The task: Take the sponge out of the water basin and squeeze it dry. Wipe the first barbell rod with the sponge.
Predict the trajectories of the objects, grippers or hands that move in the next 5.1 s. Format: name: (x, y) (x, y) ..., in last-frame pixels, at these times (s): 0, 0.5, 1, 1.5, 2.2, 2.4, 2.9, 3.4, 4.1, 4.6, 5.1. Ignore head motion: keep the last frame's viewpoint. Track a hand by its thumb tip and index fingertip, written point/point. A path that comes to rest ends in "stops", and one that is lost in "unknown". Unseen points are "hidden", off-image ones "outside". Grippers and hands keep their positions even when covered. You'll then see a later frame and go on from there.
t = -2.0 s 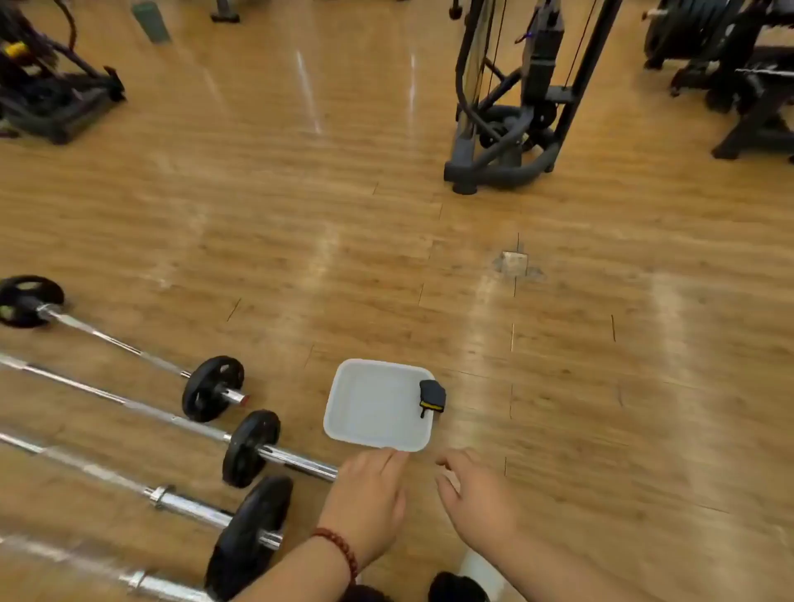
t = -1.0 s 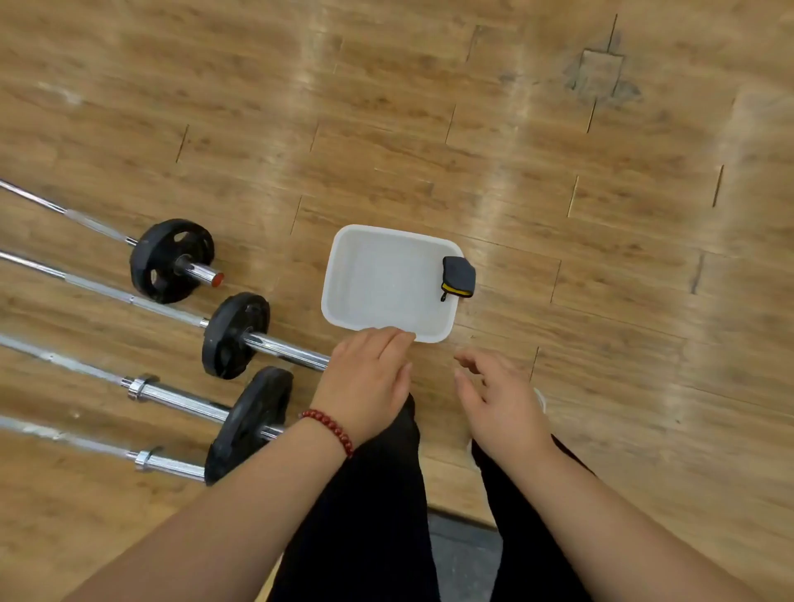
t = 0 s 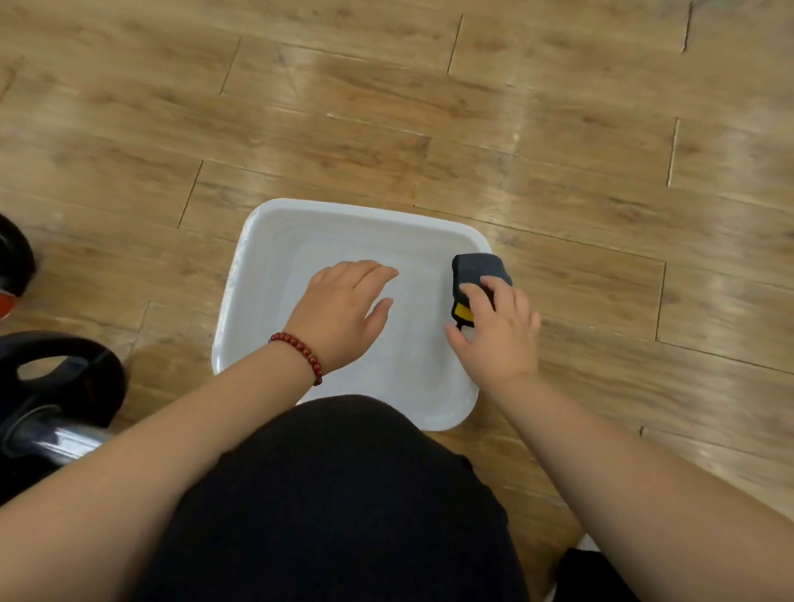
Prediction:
dark gray and yellow sponge: (478, 279) (468, 279) (449, 299) hidden hidden hidden hidden hidden hidden hidden hidden
left hand: (383, 298)/(386, 274) (383, 313)/(386, 290) (379, 312)/(384, 294) unknown
right hand: (452, 318)/(465, 280) (471, 305)/(471, 255) (494, 352)/(464, 297) unknown

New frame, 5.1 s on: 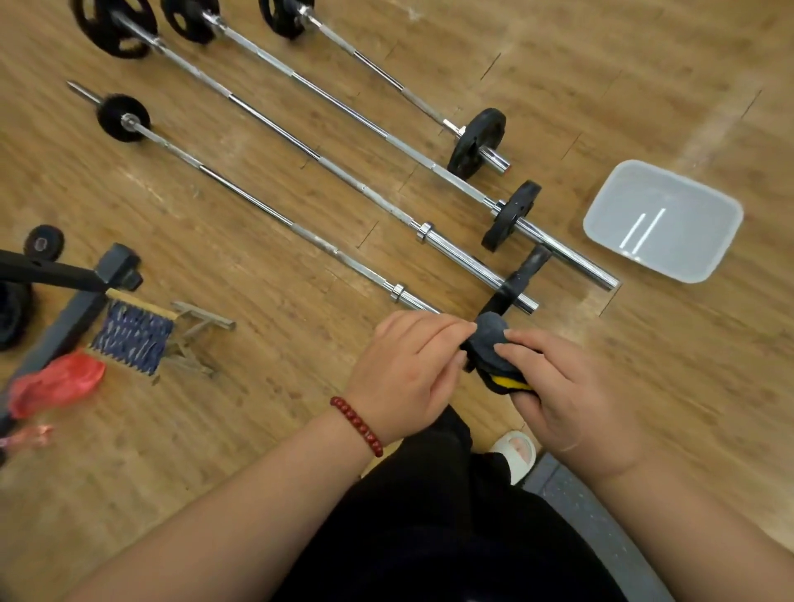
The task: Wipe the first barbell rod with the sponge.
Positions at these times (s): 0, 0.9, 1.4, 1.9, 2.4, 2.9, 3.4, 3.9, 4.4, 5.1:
dark gray and yellow sponge: (494, 351) (477, 356) (503, 353) (496, 354) (500, 350) (500, 349) (502, 348) (503, 345) stops
chrome barbell with large black plates: (318, 158) (318, 158) (318, 158) (318, 158) (318, 158) (318, 158) (429, 222) (435, 218) (442, 219) (455, 216)
left hand: (458, 349)/(467, 324) (438, 325)/(452, 313) (484, 337)/(492, 328) (482, 357)/(489, 336) (470, 355)/(468, 326) (467, 346)/(466, 324) (489, 318)/(485, 299) (502, 299)/(494, 281) (511, 289)/(505, 274) (475, 330)/(479, 318)
right hand: (515, 378)/(499, 342) (485, 393)/(488, 357) (503, 377)/(509, 357) (479, 371)/(493, 354) (489, 357)/(499, 346) (491, 351)/(502, 340) (492, 353)/(503, 341) (496, 349)/(504, 338) (504, 339)/(510, 332) (499, 345)/(503, 338)

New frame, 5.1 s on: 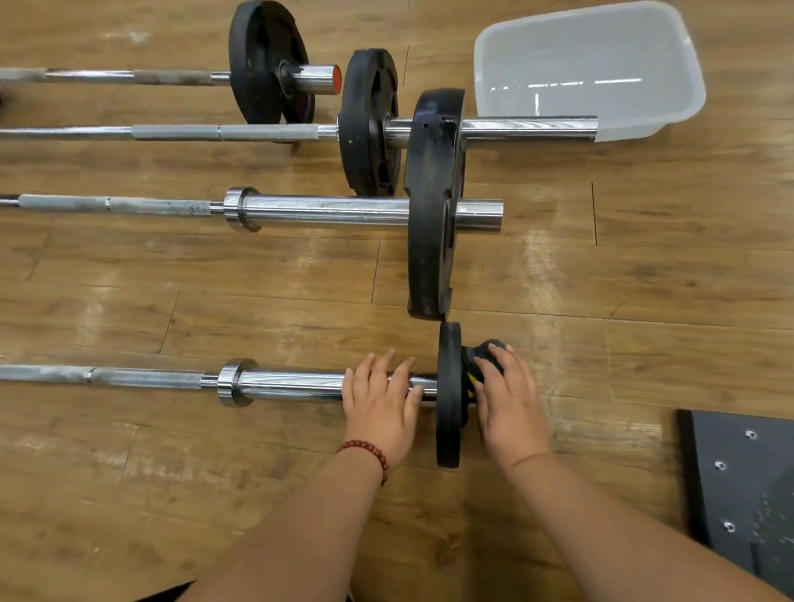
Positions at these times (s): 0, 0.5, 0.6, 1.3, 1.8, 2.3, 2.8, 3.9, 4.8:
dark gray and yellow sponge: (484, 364) (482, 378) (494, 372) (499, 386) (490, 402) (502, 371) (487, 382) (385, 385) (357, 382)
left hand: (414, 377)/(411, 348) (413, 376)/(412, 353) (413, 375)/(412, 352) (415, 376)/(413, 355) (414, 376)/(412, 355) (415, 377)/(412, 355) (416, 376)/(414, 354) (318, 381)/(320, 346) (296, 384)/(311, 352)
right hand: (480, 378)/(479, 361) (484, 359)/(483, 365) (494, 382)/(492, 373) (512, 352)/(489, 370) (501, 369)/(501, 389) (494, 354)/(512, 348) (467, 394)/(471, 359) (348, 397)/(354, 352) (333, 367)/(356, 348)

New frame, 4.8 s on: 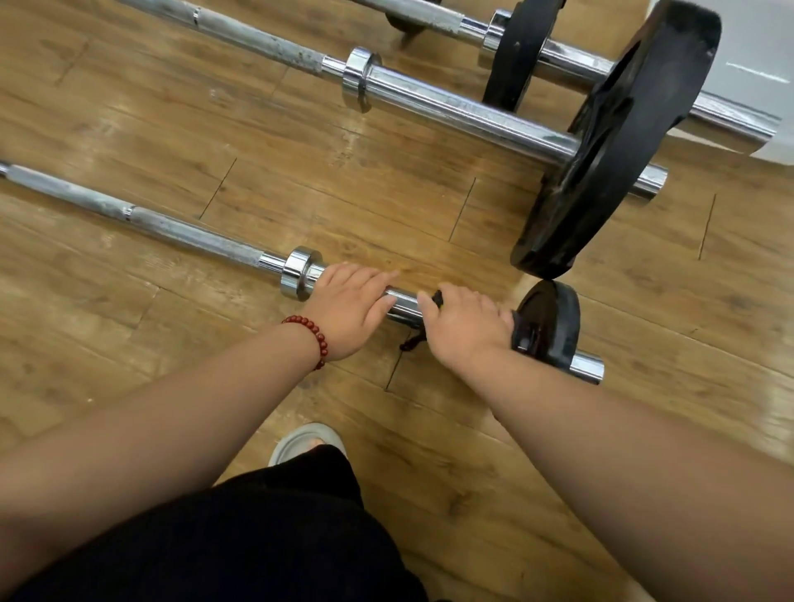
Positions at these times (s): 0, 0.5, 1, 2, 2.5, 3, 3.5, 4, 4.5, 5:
dark gray and yellow sponge: (437, 317) (441, 349) (450, 379) (443, 355) (403, 326) (429, 325) (412, 320) (401, 293) (372, 280) (350, 283)
left hand: (392, 295)/(396, 269) (374, 323)/(383, 302) (360, 356)/(374, 325) (366, 338)/(379, 308) (364, 315)/(371, 290) (341, 317)/(349, 282) (314, 276)/(318, 243) (298, 252)/(317, 235) (285, 238)/(308, 228) (291, 229)/(313, 221)
right hand: (423, 292)/(440, 281) (395, 318)/(397, 307) (404, 363)/(394, 339) (395, 327)/(409, 325) (381, 328)/(403, 308) (408, 354)/(407, 294) (434, 347)/(380, 314) (407, 337)/(358, 304) (377, 324)/(325, 290) (353, 309)/(332, 266)

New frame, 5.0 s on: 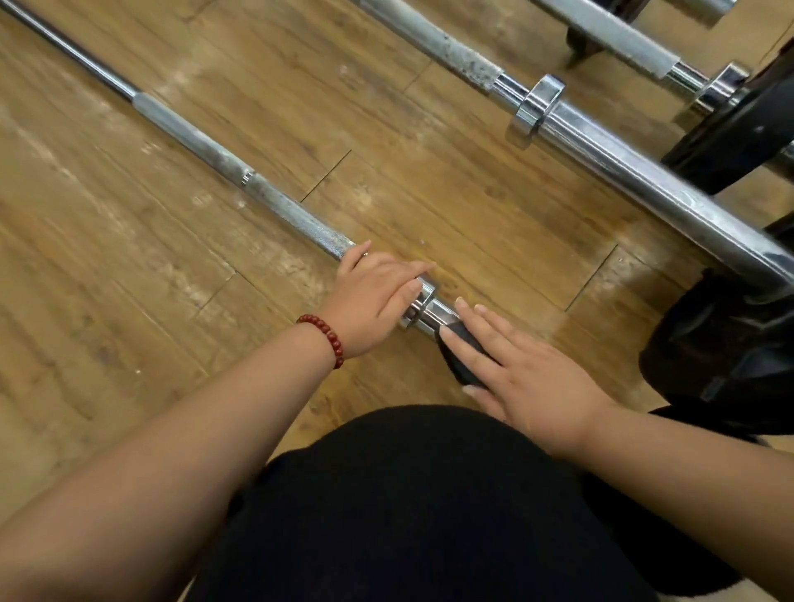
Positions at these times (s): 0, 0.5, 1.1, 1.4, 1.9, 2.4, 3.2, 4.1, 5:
dark gray and yellow sponge: (463, 353) (480, 346) (478, 338) (481, 333) (471, 335) (461, 303) (395, 312) (447, 305) (406, 285)
left hand: (415, 273)/(435, 262) (416, 271)/(436, 265) (410, 273)/(431, 266) (409, 269)/(431, 264) (410, 268)/(433, 264) (390, 262)/(413, 238) (335, 253)/(338, 206) (342, 261)/(339, 214) (346, 260)/(340, 215)
right hand: (458, 386)/(445, 325) (459, 313)/(445, 307) (451, 295)/(453, 343) (447, 300)/(450, 363) (425, 310)/(427, 313) (426, 318)/(444, 276) (395, 346)/(371, 281) (403, 266)/(403, 324) (390, 282)/(376, 254)

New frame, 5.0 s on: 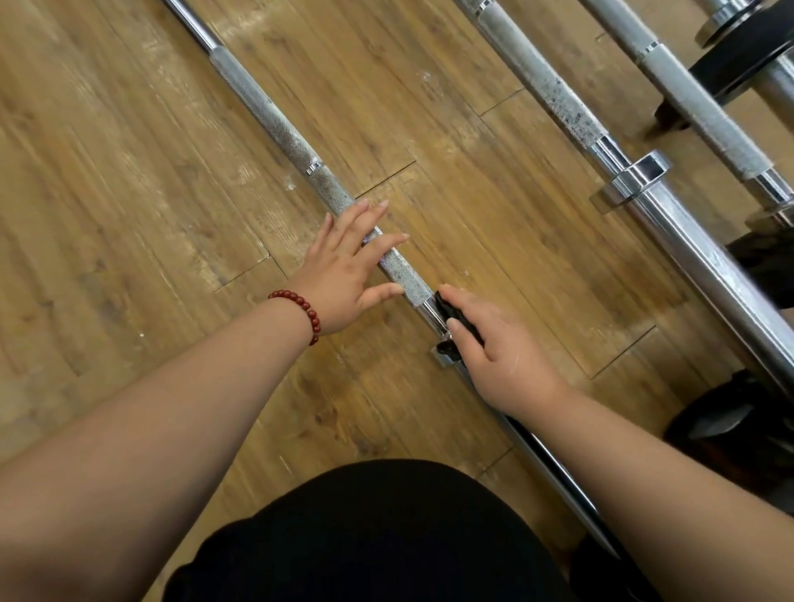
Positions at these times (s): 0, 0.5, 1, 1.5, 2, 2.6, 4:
dark gray and yellow sponge: (459, 325) (473, 312) (466, 308) (486, 321) (480, 292) (457, 262) (416, 224)
left hand: (403, 283)/(401, 232) (402, 281)/(403, 231) (408, 279)/(408, 230) (410, 277)/(410, 230) (356, 228)/(364, 173) (370, 214)/(383, 166) (383, 191)/(402, 153)
right hand: (446, 319)/(434, 284) (434, 363)/(406, 333) (458, 363)/(411, 342) (476, 293)/(458, 303) (416, 325)/(386, 256) (430, 321)/(382, 232) (401, 197)/(392, 175)

